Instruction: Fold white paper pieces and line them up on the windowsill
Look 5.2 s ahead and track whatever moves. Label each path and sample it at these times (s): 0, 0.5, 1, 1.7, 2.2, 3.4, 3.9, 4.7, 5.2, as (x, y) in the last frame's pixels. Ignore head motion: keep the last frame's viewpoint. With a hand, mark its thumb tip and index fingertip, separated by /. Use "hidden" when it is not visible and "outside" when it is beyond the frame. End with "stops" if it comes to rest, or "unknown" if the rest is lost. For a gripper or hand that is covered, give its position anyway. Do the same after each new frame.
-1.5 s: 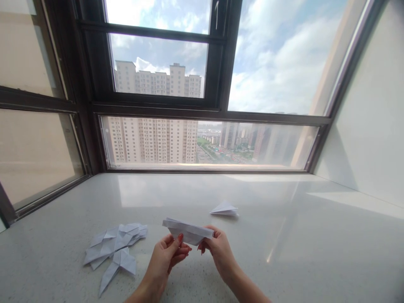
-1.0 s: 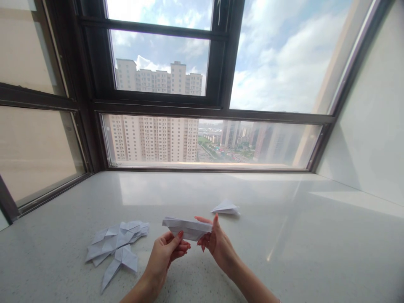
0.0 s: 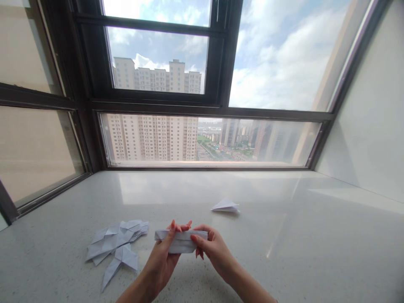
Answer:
white folded paper boat: (181, 241) (184, 238) (186, 239) (187, 239) (187, 238) (186, 240) (186, 240) (187, 239) (191, 240)
left hand: (176, 226)/(179, 234) (179, 226)/(183, 226) (181, 239)/(187, 231) (180, 240)/(189, 238) (179, 238)/(185, 241) (181, 239)/(186, 242) (180, 239)/(186, 242) (180, 239)/(186, 241) (182, 233)/(183, 237)
right hand: (193, 237)/(191, 237) (196, 231)/(197, 233) (196, 233)/(197, 236) (197, 235)/(197, 238) (197, 235)/(196, 235) (194, 237)/(186, 234) (194, 240)/(186, 228) (196, 235)/(195, 236) (200, 232)/(200, 238)

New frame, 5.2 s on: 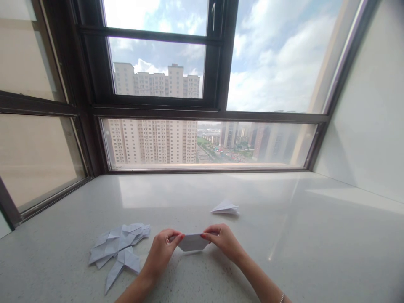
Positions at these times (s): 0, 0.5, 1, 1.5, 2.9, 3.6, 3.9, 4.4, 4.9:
white folded paper boat: (192, 242) (226, 235) (230, 227) stops
white origami butterfly: (132, 229) (132, 229) (132, 229) (132, 229) (132, 229) (135, 231) (165, 232) (192, 236) (193, 233)
left hand: (183, 235)/(184, 239) (179, 243)/(184, 228) (180, 244)/(186, 234) (181, 244)/(188, 240) (169, 234)/(176, 225) (145, 233)/(155, 219) (162, 221)/(167, 211) (177, 230)/(178, 215) (159, 233)/(149, 224)
right hand: (201, 234)/(201, 240) (235, 228)/(234, 233) (238, 220)/(238, 226) (237, 220)/(237, 224) (225, 213)/(230, 217) (186, 241)/(184, 243) (189, 236)/(183, 241) (190, 237)/(189, 235) (190, 237)/(193, 236)

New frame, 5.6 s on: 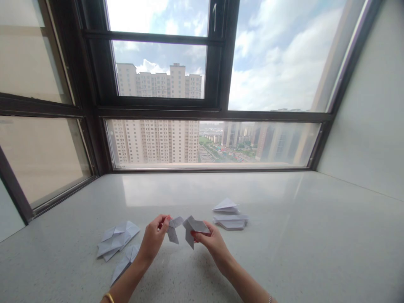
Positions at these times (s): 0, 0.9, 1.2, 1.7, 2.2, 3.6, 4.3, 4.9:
white origami butterfly: (194, 229) (193, 235) (192, 235) (193, 233) (188, 235) (172, 224) (185, 235) (190, 231)
white origami butterfly: (174, 227) (189, 242) (189, 240) (191, 237) (189, 238) (172, 227) (185, 238) (189, 234)
left hand: (172, 219)/(172, 224) (188, 235)/(190, 233) (188, 234)/(190, 233) (187, 232)/(186, 236) (190, 237)/(197, 244) (177, 221)/(186, 231) (189, 234)/(197, 238) (190, 245)/(192, 235)
right hand: (192, 234)/(193, 232) (189, 243)/(187, 246) (189, 242)/(187, 240) (189, 237)/(191, 234) (192, 234)/(191, 238) (196, 226)/(192, 227) (187, 243)/(186, 237) (192, 236)/(190, 232)

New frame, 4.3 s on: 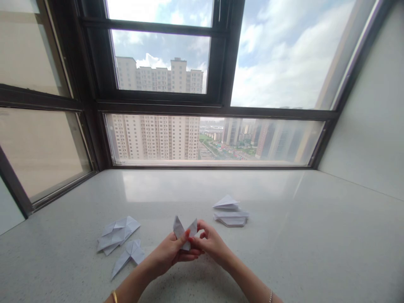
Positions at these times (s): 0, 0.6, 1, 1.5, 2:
white origami butterfly: (186, 231) (191, 228) (190, 227) (193, 223) (193, 225)
white origami butterfly: (186, 234) (190, 230) (189, 230) (191, 225) (193, 226)
white origami butterfly: (129, 254) (129, 254) (132, 259) (156, 234) (195, 227)
left hand: (190, 231)/(198, 234) (191, 241)/(193, 231) (134, 261)/(146, 240) (163, 225)/(155, 229) (190, 228)/(186, 233)
right hand: (188, 239)/(187, 233) (193, 232)/(190, 229) (192, 233)/(190, 231) (194, 228)/(193, 228) (196, 231)/(196, 235)

